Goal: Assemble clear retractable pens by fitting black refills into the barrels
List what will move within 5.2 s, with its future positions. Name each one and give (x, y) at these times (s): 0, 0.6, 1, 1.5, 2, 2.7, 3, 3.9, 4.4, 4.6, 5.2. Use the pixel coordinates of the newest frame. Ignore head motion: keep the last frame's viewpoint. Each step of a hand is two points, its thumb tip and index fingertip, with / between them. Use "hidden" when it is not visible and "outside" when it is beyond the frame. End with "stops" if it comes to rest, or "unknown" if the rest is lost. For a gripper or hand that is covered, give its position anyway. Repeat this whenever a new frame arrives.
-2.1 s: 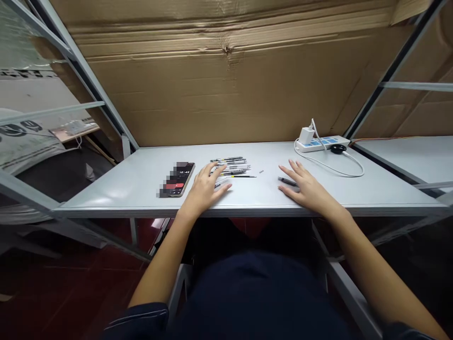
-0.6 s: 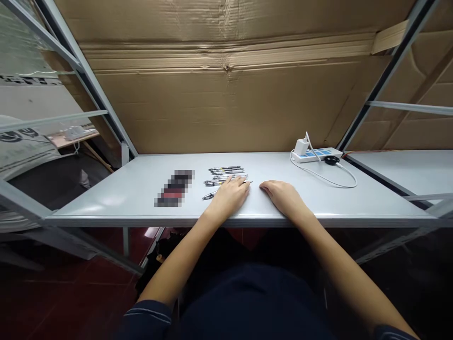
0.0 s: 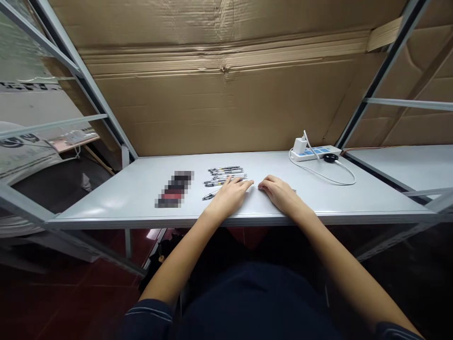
black pen refill: hidden hidden hidden (253, 192) (252, 185) (252, 185) (252, 183) (258, 183) (259, 184) (258, 185) (258, 188)
grey pen grip barrel: (286, 191) (286, 191) (286, 191) (286, 191) (286, 191) (286, 191) hidden hidden hidden hidden (293, 184)
left hand: (243, 190)/(253, 183) (247, 193)/(251, 194) (248, 191)/(252, 194) (249, 188)/(249, 191) (241, 185)/(246, 188) (240, 187)/(249, 187) (238, 187)/(249, 186) (253, 188)/(263, 180) (252, 187)/(263, 181) (251, 187)/(263, 182) (248, 191)/(262, 188)
right hand: (263, 187)/(258, 191) (257, 193)/(256, 196) (258, 195)/(258, 199) (259, 194)/(259, 196) (263, 187)/(261, 189) (260, 185)/(257, 187) (261, 183)/(258, 184) (263, 182)/(264, 185) (262, 181)/(268, 186) (262, 183)/(268, 187) (278, 189)/(280, 188)

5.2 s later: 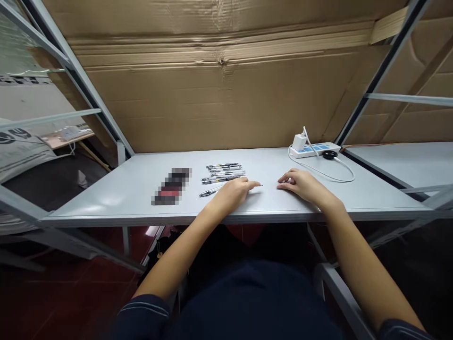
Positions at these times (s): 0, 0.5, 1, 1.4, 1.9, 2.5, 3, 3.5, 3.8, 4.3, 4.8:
black pen refill: (256, 186) (258, 187) (258, 187) (257, 187) (256, 187) (255, 186) (255, 188) (252, 187) (249, 186) (248, 191) (247, 192)
grey pen grip barrel: (291, 181) (278, 182) (273, 184) (271, 185) (270, 185) (267, 186) (267, 187) (262, 188) (263, 187) (261, 191) (259, 191)
clear pen barrel with clip: (207, 194) (207, 194) (207, 194) (207, 194) (207, 194) (207, 194) (207, 194) (207, 194) (207, 194) (222, 190) (229, 192)
left hand: (246, 189)/(260, 186) (247, 190)/(261, 188) (246, 189)/(260, 187) (247, 191)/(259, 188) (246, 190)/(259, 188) (245, 189)/(255, 188) (248, 191)/(254, 192) (250, 188)/(258, 180) (249, 192)/(252, 178) (221, 189)/(222, 192) (229, 191)/(234, 196)
right hand: (276, 186)/(278, 186) (269, 186)/(268, 185) (266, 187)/(264, 189) (262, 187)/(261, 190) (261, 189)/(261, 190) (258, 191)/(255, 187) (258, 192)/(255, 187) (251, 188)/(249, 192) (252, 187)/(248, 188) (250, 193)/(248, 195) (249, 193)/(247, 195)

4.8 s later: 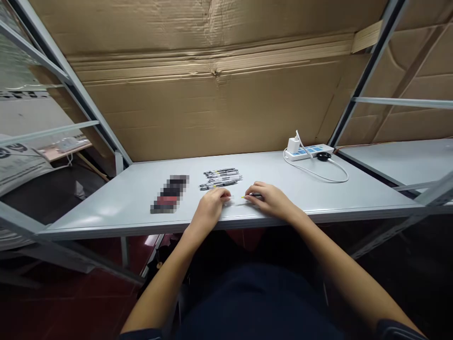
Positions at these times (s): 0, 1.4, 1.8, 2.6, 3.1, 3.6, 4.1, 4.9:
grey pen grip barrel: (256, 195) (253, 193) (252, 194) (250, 188) (248, 189) (247, 195) (228, 155) hidden
clear pen barrel with clip: (226, 197) (240, 195) (238, 196) (236, 190) (235, 190) (235, 195) (218, 156) hidden
left hand: (227, 197)/(232, 201) (241, 196)/(247, 195) (243, 197)/(247, 197) (241, 192)/(246, 190) (239, 192)/(244, 191) (242, 193)/(246, 193) (227, 191)/(224, 182) (225, 191)/(227, 184)
right hand: (246, 198)/(245, 200) (249, 196)/(246, 198) (249, 196)/(247, 198) (250, 191)/(247, 184) (251, 190)/(252, 191) (246, 202)/(244, 199) (230, 158)/(232, 156) (215, 177)/(212, 176)

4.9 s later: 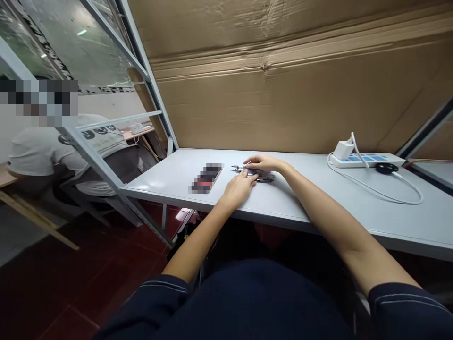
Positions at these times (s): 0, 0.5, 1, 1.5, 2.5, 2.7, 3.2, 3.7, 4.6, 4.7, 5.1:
grey pen grip barrel: hidden hidden hidden hidden (280, 189) (281, 190) (281, 189) (299, 184) (317, 185) (325, 185) (321, 186)
left hand: (255, 182)/(257, 176) (255, 181)/(257, 175) (249, 181)/(249, 173) (248, 179)/(248, 179) (271, 191)/(270, 195) (270, 191)/(270, 194) (271, 191)/(269, 193) (268, 187)/(267, 189) stops
right hand: (247, 168)/(244, 166) (250, 169)/(247, 169) (247, 170)/(241, 167) (254, 172)/(248, 168) (286, 191)/(283, 197) (282, 193)/(281, 191) (284, 187)/(281, 193) (290, 188)/(288, 186) (308, 188)/(305, 190) (318, 188)/(313, 189) (310, 188)/(310, 189)

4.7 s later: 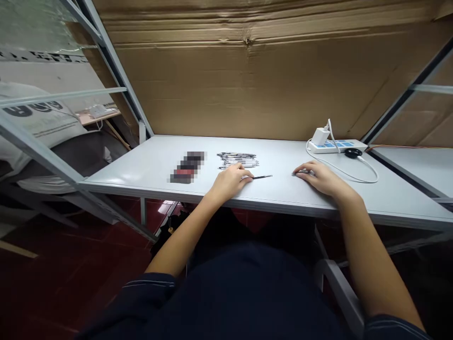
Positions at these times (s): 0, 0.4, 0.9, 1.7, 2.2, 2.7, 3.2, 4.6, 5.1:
grey pen grip barrel: (303, 171) (299, 172) (300, 171) (283, 151) (281, 170) (277, 167) (282, 160) hidden hidden
black pen refill: (260, 177) (260, 175) (260, 174) (260, 176) (259, 177) (258, 176) (265, 168) (260, 169) (260, 176)
left hand: (250, 178)/(252, 178) (250, 178)/(253, 177) (250, 178)/(253, 177) (251, 178)/(253, 179) (251, 179)/(254, 179) (250, 179)/(252, 179) (247, 177)/(248, 176) (240, 176)/(258, 167) unknown
right hand: (297, 174)/(293, 175) (290, 174)/(289, 175) (291, 172)/(291, 176) (279, 160)/(279, 157) (271, 176)/(269, 179) (269, 173)/(264, 173) (273, 164)/(273, 168) (271, 165)/(269, 167) (271, 165)/(268, 167)

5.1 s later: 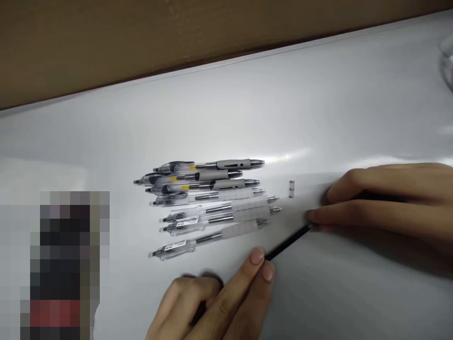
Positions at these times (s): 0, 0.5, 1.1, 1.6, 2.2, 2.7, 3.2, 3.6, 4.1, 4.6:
grey pen grip barrel: hidden (446, 158) (401, 219) (417, 223) (439, 173) outside hidden hidden hidden hidden
black pen refill: (287, 244) (296, 246) (287, 245) (287, 245) (287, 245) (293, 247) (350, 189) (352, 170) (370, 182) hidden
right hand: (331, 226)/(315, 226) (380, 172)/(341, 166) (346, 242)/(323, 207) (359, 226)/(319, 208) (390, 186)/(340, 171) (376, 245)/(316, 246) (388, 191)/(364, 191) (405, 177)/(386, 179) (412, 194)/(405, 189) (441, 193)/(415, 168)

